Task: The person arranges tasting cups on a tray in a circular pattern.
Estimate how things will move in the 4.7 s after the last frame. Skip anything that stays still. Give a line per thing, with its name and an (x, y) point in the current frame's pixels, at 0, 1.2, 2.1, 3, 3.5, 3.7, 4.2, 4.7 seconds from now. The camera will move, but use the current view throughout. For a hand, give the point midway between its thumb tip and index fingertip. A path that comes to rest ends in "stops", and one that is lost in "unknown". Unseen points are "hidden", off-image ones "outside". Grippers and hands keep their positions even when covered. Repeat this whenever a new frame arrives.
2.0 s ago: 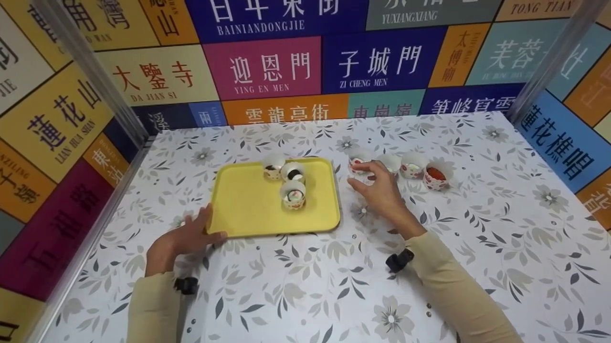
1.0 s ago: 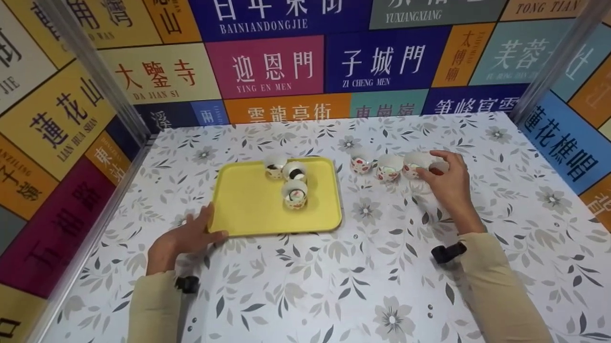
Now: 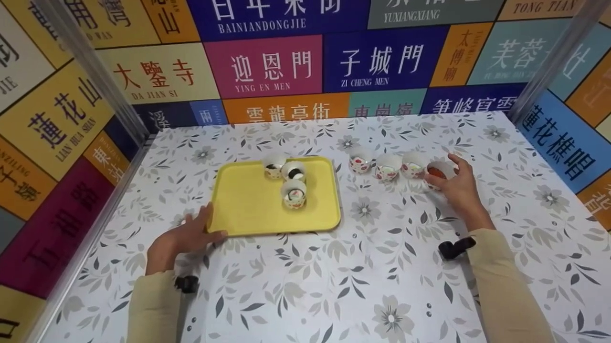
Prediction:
floral paper cup with red-orange food: (439, 174) (440, 175) (437, 166) (414, 168) (397, 172) (391, 172) (365, 169) (337, 176)
right hand: (442, 159) (445, 162) (440, 151) (416, 158) (401, 163) (394, 163) (368, 159) (339, 166)

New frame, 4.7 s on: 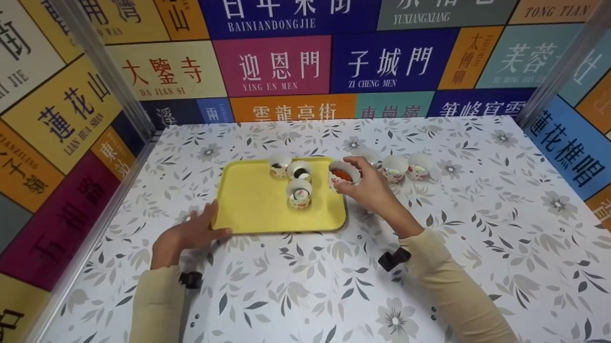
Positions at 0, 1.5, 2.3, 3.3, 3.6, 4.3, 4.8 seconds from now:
floral paper cup with red-orange food: (344, 176) (274, 195) (273, 199) (276, 201) stops
right hand: (346, 166) (274, 186) (275, 193) (279, 193) (280, 193) (284, 182) (315, 165)

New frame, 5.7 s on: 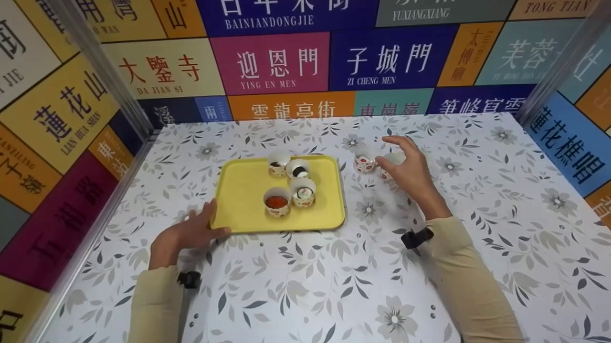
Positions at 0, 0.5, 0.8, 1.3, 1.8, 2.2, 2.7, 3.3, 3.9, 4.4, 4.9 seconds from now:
floral paper cup with yellow and white food: (418, 165) (418, 165) (418, 165) (418, 165) (420, 164) (420, 164) (421, 163) (423, 158) (419, 151) (405, 150) (383, 154)
right hand: (385, 144) (415, 140) (421, 143) (423, 150) (423, 153) (424, 155) (425, 154) (427, 148) (424, 142) (410, 141) (387, 145)

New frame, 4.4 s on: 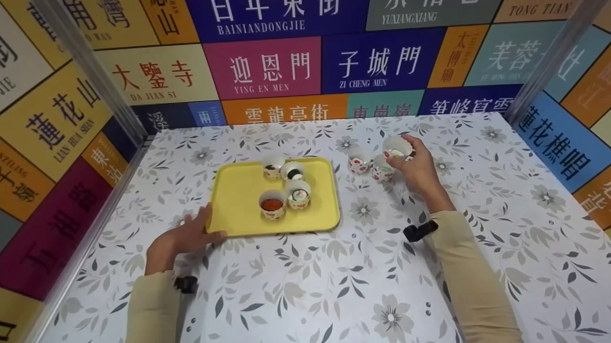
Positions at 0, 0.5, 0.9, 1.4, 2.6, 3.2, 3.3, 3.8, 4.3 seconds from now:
floral paper cup with yellow and white food: (397, 151) (376, 155) (351, 157) (317, 159) (253, 177) (251, 189) (251, 191) (252, 197) (253, 197)
right hand: (402, 142) (380, 146) (352, 149) (320, 151) (255, 170) (255, 183) (255, 186) (258, 191) (259, 179)

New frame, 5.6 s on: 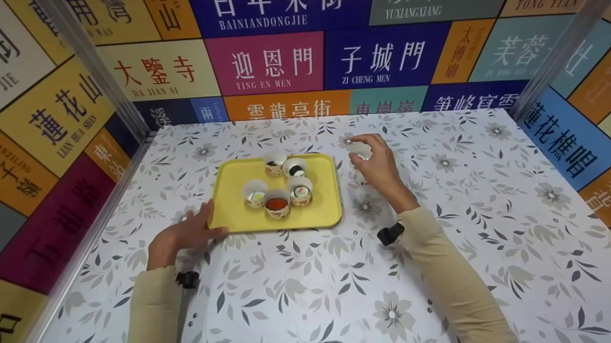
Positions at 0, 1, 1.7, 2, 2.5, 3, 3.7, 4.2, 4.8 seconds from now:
floral paper cup with green and white food: (386, 165) (386, 165) (387, 164) (388, 164) (388, 163) (387, 162) (389, 155) (379, 153) (360, 157)
right hand: (355, 142) (390, 145) (390, 152) (390, 154) (391, 155) (391, 154) (393, 146) (383, 145) (363, 150)

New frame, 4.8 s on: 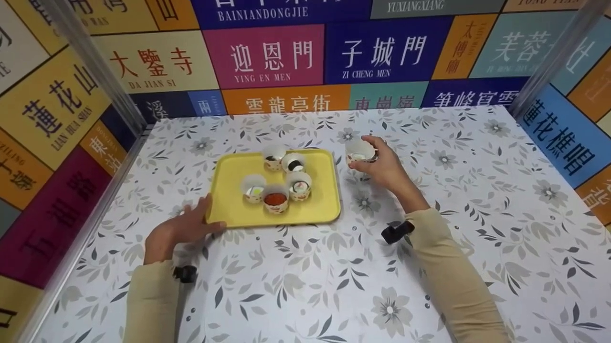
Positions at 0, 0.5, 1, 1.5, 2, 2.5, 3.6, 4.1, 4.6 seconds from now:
floral paper cup with green and white food: (360, 152) (332, 150) (298, 149) (265, 149) (247, 152) (242, 160) (242, 171) stops
right hand: (363, 146) (334, 143) (301, 141) (268, 144) (252, 147) (248, 155) (251, 164) (266, 141) (311, 132)

